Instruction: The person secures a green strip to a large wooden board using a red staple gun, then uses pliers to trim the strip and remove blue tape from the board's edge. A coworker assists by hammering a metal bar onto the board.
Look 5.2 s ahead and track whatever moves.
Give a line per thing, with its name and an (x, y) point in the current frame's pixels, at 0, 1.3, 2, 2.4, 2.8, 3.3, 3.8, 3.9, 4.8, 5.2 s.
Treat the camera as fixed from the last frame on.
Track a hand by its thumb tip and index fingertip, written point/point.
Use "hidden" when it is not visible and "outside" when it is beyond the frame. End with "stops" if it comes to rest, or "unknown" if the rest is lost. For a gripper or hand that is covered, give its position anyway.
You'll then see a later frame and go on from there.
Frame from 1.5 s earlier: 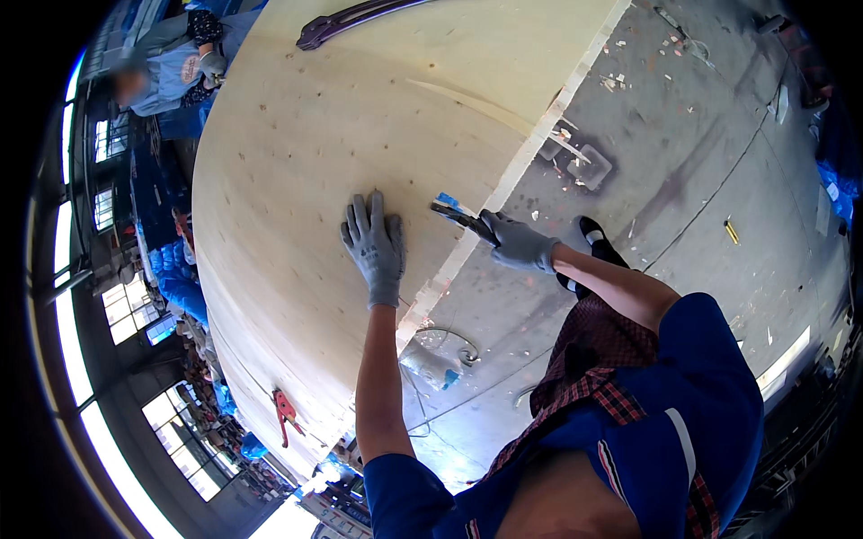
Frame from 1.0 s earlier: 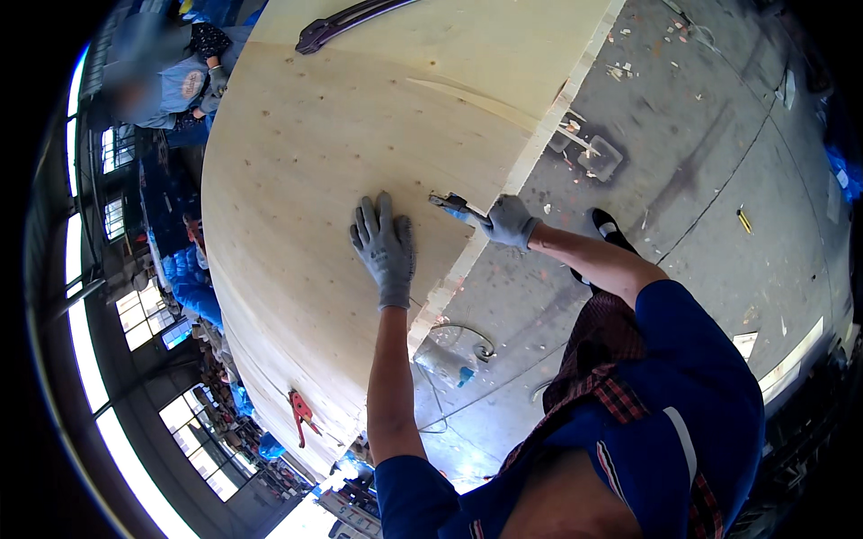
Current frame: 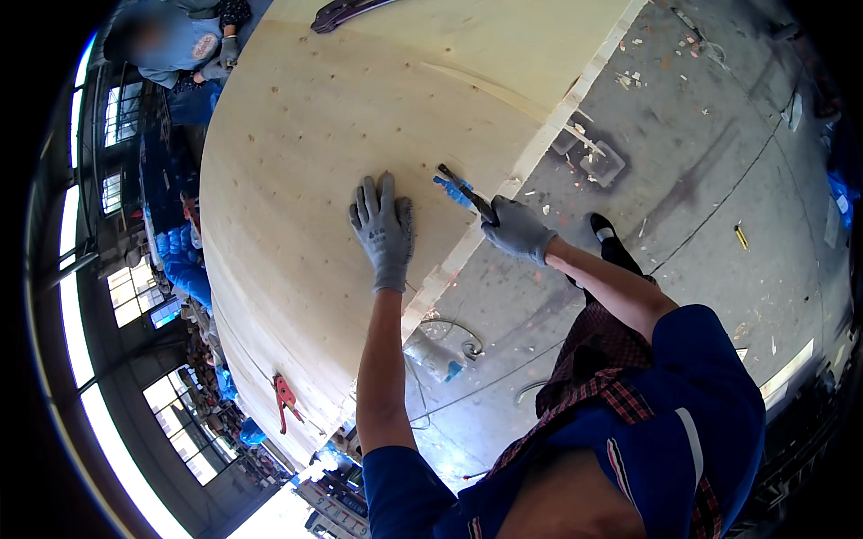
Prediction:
black pliers: (471, 194) (465, 208) (479, 174) (528, 316) (568, 228) (556, 214) (525, 198) (523, 199) (525, 187) (547, 245)
left hand: (403, 199)/(385, 176) (402, 203)/(384, 178) (407, 195)/(387, 173) (411, 195)/(391, 179) (458, 222)/(435, 197) (482, 224)/(489, 218) (475, 219)/(484, 208) stops
right hand: (493, 223)/(493, 210) (474, 250)/(469, 246) (503, 197)/(506, 193) (551, 331)/(540, 325) (583, 258)/(574, 243) (574, 238)/(570, 227) (541, 220)/(541, 207) (539, 219)/(541, 208) (533, 196)/(532, 191) (557, 267)/(552, 273)

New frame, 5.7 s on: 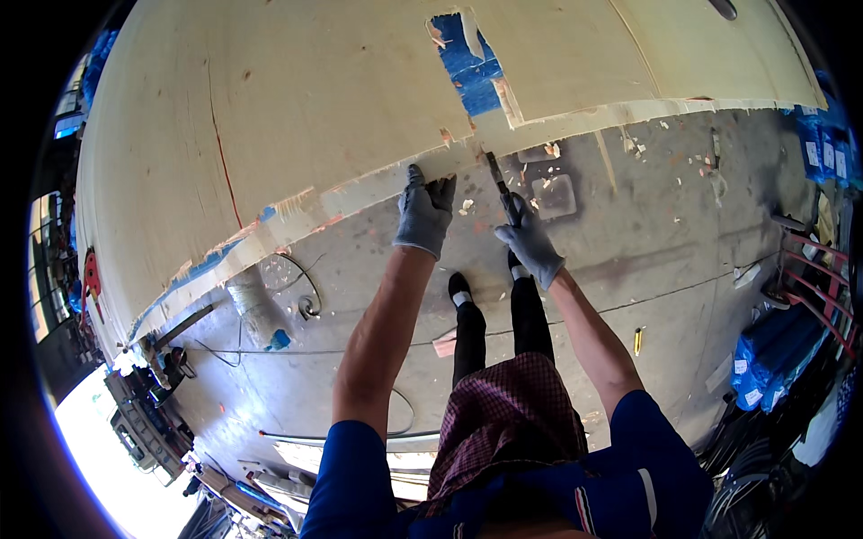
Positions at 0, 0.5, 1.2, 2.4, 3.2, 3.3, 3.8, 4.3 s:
black pliers: (502, 186) (495, 188) (488, 188) (496, 196) (464, 224) (480, 248) (491, 190) (488, 184)
right hand: (499, 227)/(504, 201) (498, 208)/(485, 212) (491, 231)/(495, 208) (503, 230)/(503, 211) (457, 208)/(455, 210) (468, 262)/(465, 263) (477, 197)/(482, 194) (480, 157)/(485, 157)

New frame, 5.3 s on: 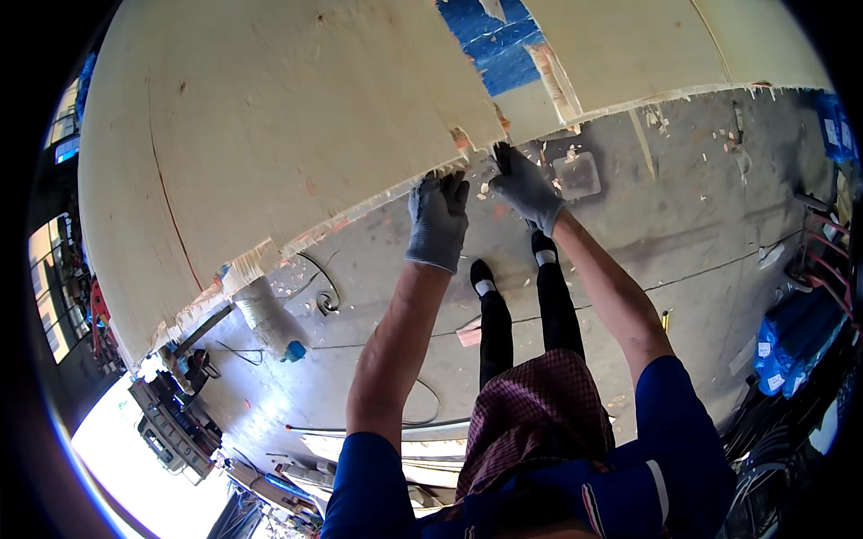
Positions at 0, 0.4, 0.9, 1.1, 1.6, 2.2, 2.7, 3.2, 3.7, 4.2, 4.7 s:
black pliers: (502, 158) (498, 154) (493, 150) (491, 148) (486, 130) (497, 162) (514, 202) (516, 196) (486, 140) (465, 129) (478, 211)
left hand: (420, 164)/(436, 162) (431, 173)/(437, 170) (418, 172)/(431, 171) (416, 175)/(428, 172) (414, 166)/(427, 162) (420, 171)/(436, 165) (501, 240)/(516, 251) (461, 214)/(469, 198) (407, 173)/(426, 161) stops
right hand: (496, 182)/(493, 152) (483, 154)/(488, 145) (495, 193)/(495, 185) (491, 181)/(496, 169) (485, 138)/(491, 129) (490, 175)/(497, 174) (506, 253)/(504, 228) (522, 230)/(519, 215) (493, 180)/(501, 162) (484, 151)/(489, 140) (472, 243)/(470, 242)

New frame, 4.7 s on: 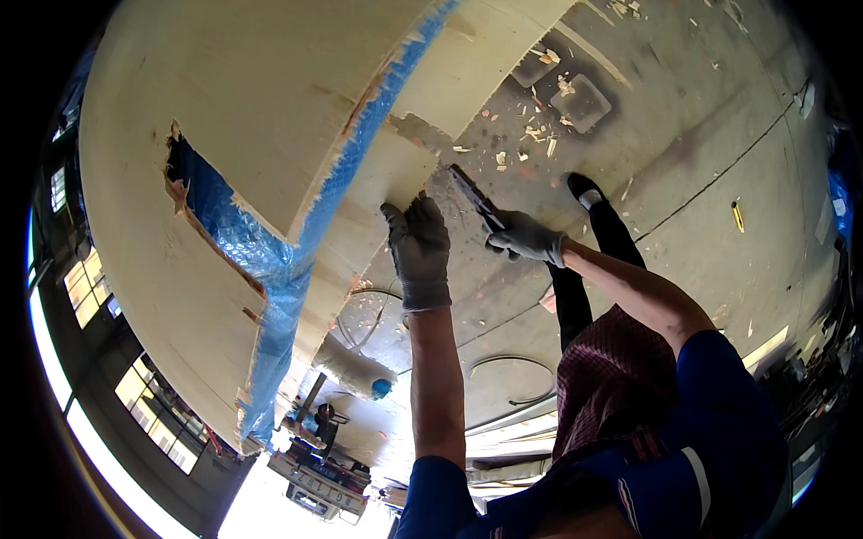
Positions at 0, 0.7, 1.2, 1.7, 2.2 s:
black pliers: (479, 201) (474, 137) (465, 145) (463, 186) (565, 172)
left hand: (382, 210)/(396, 189) (387, 206)/(400, 188) (400, 206)/(405, 190) (389, 205)/(402, 189) (520, 307)/(531, 296)
right hand: (486, 235)/(485, 233) (471, 128)/(474, 114) (492, 174)/(472, 141) (468, 196)/(459, 209) (576, 208)/(586, 194)

